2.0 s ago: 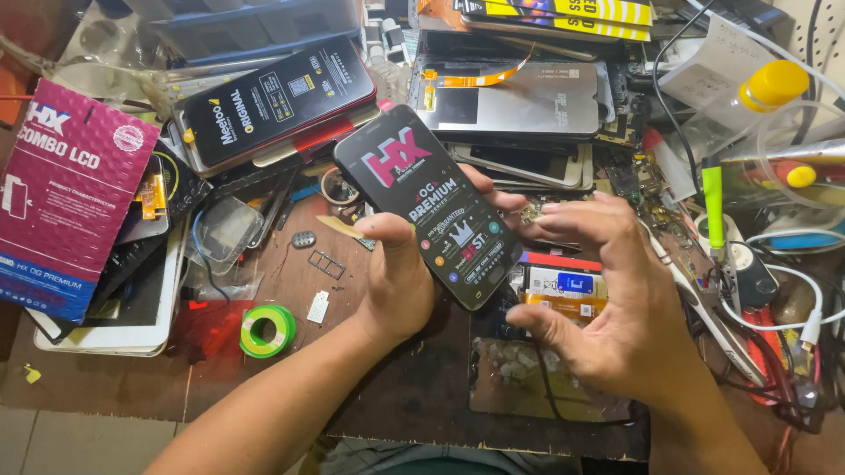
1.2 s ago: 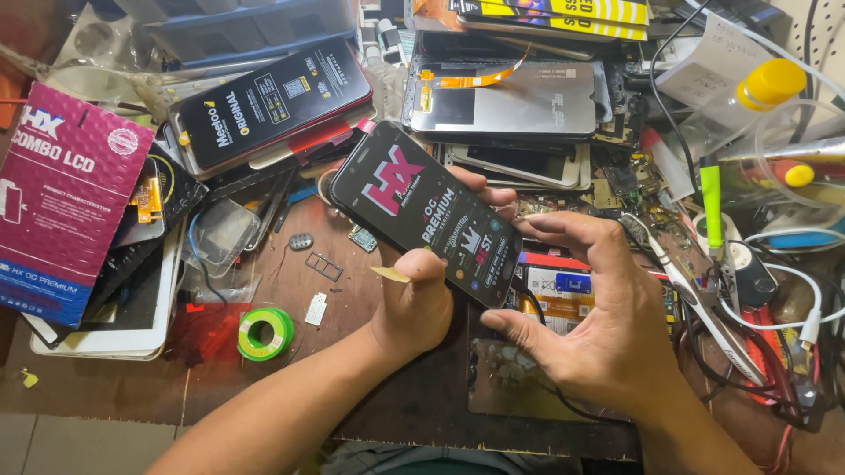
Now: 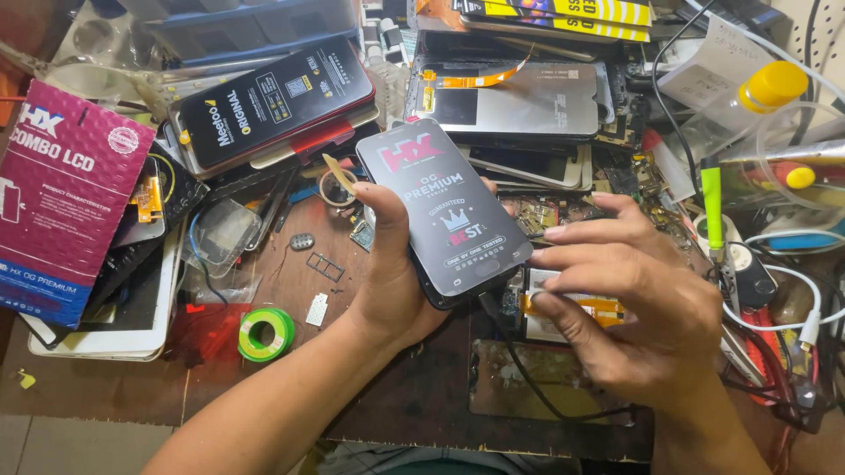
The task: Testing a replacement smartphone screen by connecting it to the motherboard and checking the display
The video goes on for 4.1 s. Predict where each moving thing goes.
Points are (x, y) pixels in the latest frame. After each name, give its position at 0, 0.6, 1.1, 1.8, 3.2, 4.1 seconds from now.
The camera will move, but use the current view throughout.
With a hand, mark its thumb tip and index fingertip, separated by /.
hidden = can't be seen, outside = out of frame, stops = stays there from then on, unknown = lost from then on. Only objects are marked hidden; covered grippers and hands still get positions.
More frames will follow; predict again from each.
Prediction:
left hand: (363, 194)/(478, 179) (365, 201)/(489, 192) (381, 202)/(488, 190) (379, 196)/(491, 191) (375, 190)/(508, 209) (357, 193)/(506, 211)
right hand: (534, 291)/(553, 293) (508, 312)/(516, 311) (512, 315)/(519, 315) (514, 314)/(529, 313) (509, 295)/(544, 266) (506, 305)/(538, 265)

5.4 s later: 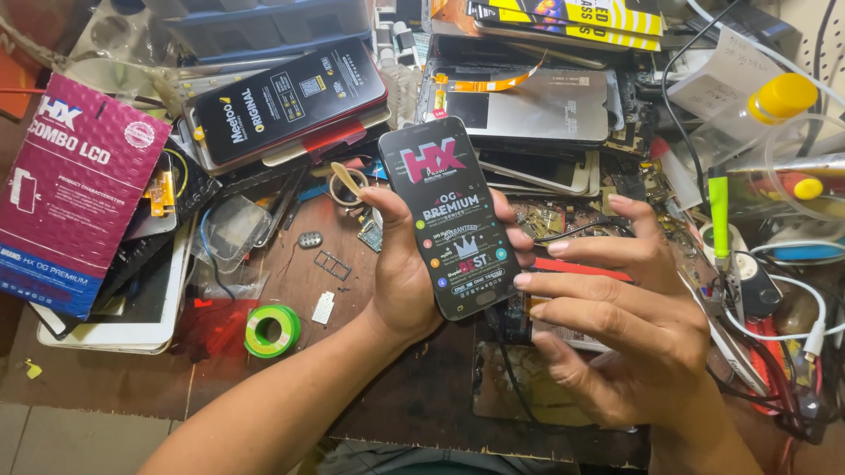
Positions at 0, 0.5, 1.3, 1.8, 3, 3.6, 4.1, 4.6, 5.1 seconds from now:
left hand: (370, 194)/(508, 211) (369, 194)/(507, 211) (368, 187)/(515, 212) (368, 190)/(515, 212) (374, 206)/(524, 221) (378, 201)/(524, 225) (373, 202)/(527, 214) (373, 206)/(527, 215) (364, 198)/(520, 212)
right hand: (538, 333)/(534, 317) (542, 322)/(542, 312) (543, 308)/(533, 319) (532, 305)/(539, 317) (512, 303)/(560, 278) (515, 293)/(557, 279) (516, 293)/(549, 289) (517, 293)/(547, 294) (533, 302)/(533, 322)

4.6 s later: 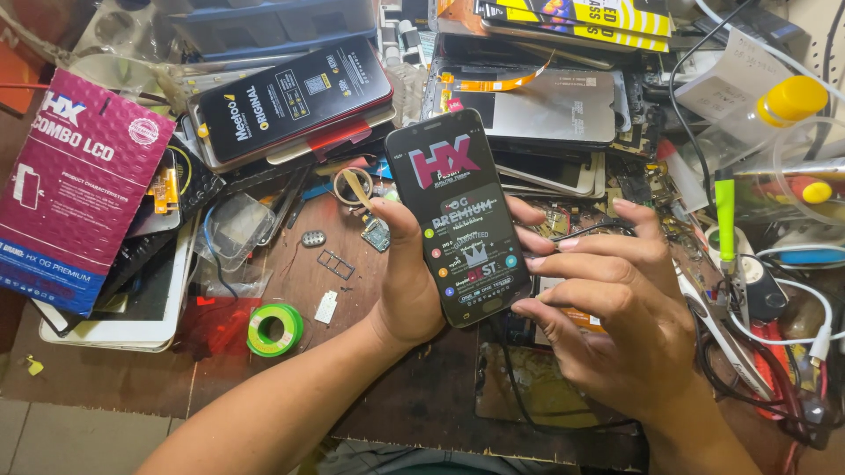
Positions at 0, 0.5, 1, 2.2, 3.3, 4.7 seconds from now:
black smartphone with HX printed screen film: (458, 218) (456, 219) (456, 219) (434, 215) (445, 212) (467, 216)
left hand: (378, 206)/(532, 216) (369, 198)/(525, 214) (372, 198)/(522, 211) (363, 220)/(490, 186) (375, 197)/(486, 193) (390, 190)/(514, 207)
right hand: (521, 295)/(553, 297) (538, 304)/(538, 325) (537, 304)/(553, 322) (498, 341)/(555, 243) (499, 328)/(580, 241) (542, 323)/(527, 318)

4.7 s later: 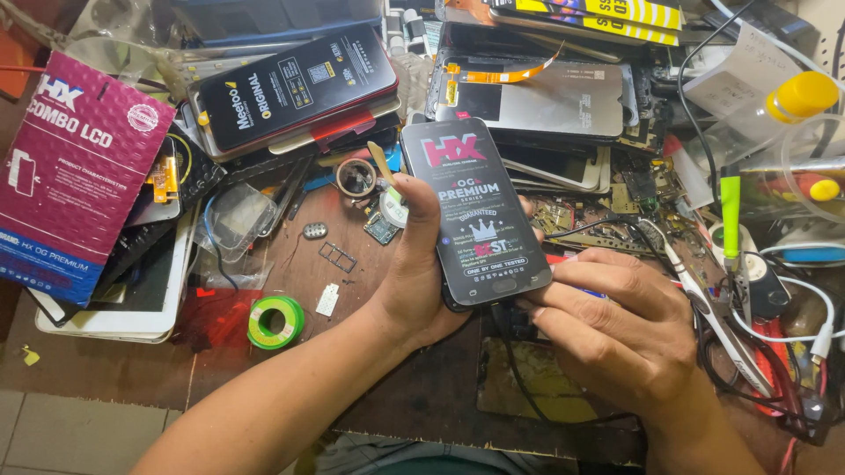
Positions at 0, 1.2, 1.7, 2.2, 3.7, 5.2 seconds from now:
left hand: (397, 187)/(522, 206) (400, 184)/(521, 199) (400, 202)/(519, 197) (396, 195)/(519, 199) (412, 188)/(521, 200) (406, 193)/(541, 224)
right hand: (552, 324)/(536, 319) (540, 331)/(536, 326) (536, 328)/(539, 330) (548, 334)/(546, 330) (547, 294)/(596, 292) (527, 302)/(572, 277)

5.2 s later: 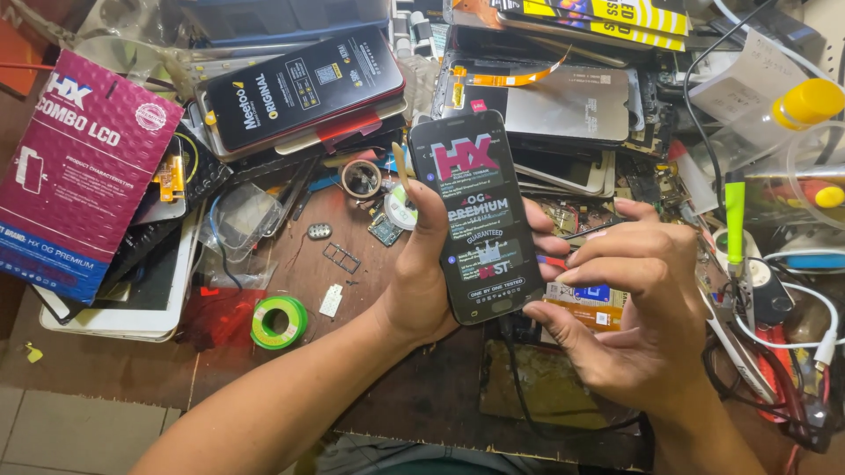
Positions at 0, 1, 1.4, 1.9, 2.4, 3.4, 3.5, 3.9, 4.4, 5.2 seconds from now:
black smartphone with HX printed screen film: (477, 218) (478, 209) (467, 210) (462, 211) (473, 214) (472, 214) (471, 214) (471, 213) (469, 212) (448, 207)
left hand: (413, 191)/(545, 223) (398, 193)/(543, 219) (382, 174)/(519, 201) (380, 185)/(511, 196) (385, 183)/(529, 208) (385, 185)/(533, 208) (383, 185)/(532, 208) (384, 189)/(531, 206) (384, 191)/(531, 205) (380, 211)/(507, 191)
right hand: (530, 301)/(576, 276) (513, 301)/(562, 272) (523, 298)/(573, 293) (543, 279)/(569, 287) (560, 307)/(556, 319) (555, 316)/(555, 323) (558, 314)/(551, 324) (543, 298)/(555, 317) (544, 293)/(556, 315) (568, 280)/(611, 268)

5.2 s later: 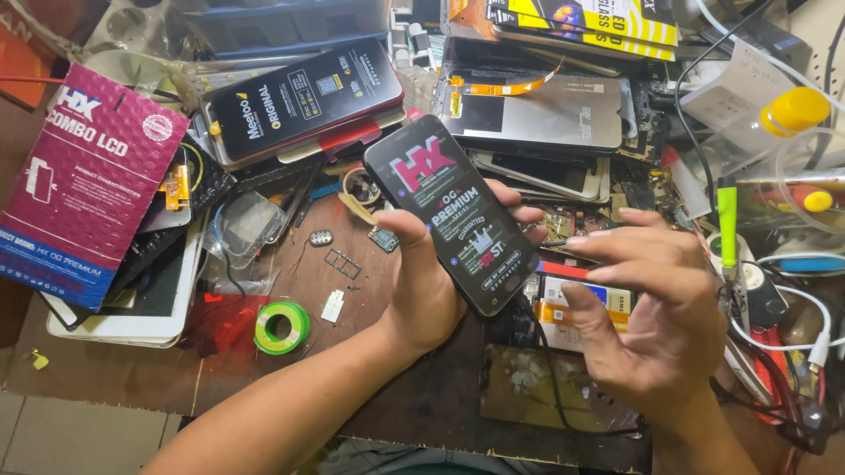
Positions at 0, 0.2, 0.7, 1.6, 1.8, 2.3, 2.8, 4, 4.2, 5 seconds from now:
black smartphone with HX printed screen film: (452, 215) (450, 224) (503, 223) (484, 228) (475, 229) (466, 230) (465, 231) (463, 230) (464, 231) (461, 221)
left hand: (384, 219)/(509, 199) (402, 267)/(513, 204) (407, 248)/(502, 151) (364, 209)/(496, 170) (355, 207)/(492, 172) (345, 204)/(491, 173) (344, 205)/(492, 175) (348, 202)/(491, 173) (347, 204)/(490, 175) (338, 203)/(471, 162)
right hand: (570, 287)/(613, 275) (513, 355)/(570, 237) (535, 307)/(621, 224) (566, 263)/(559, 228) (560, 264)/(552, 236) (548, 274)/(542, 247) (538, 280)/(543, 251) (540, 276)/(543, 249) (547, 276)/(546, 248) (502, 331)/(562, 216)

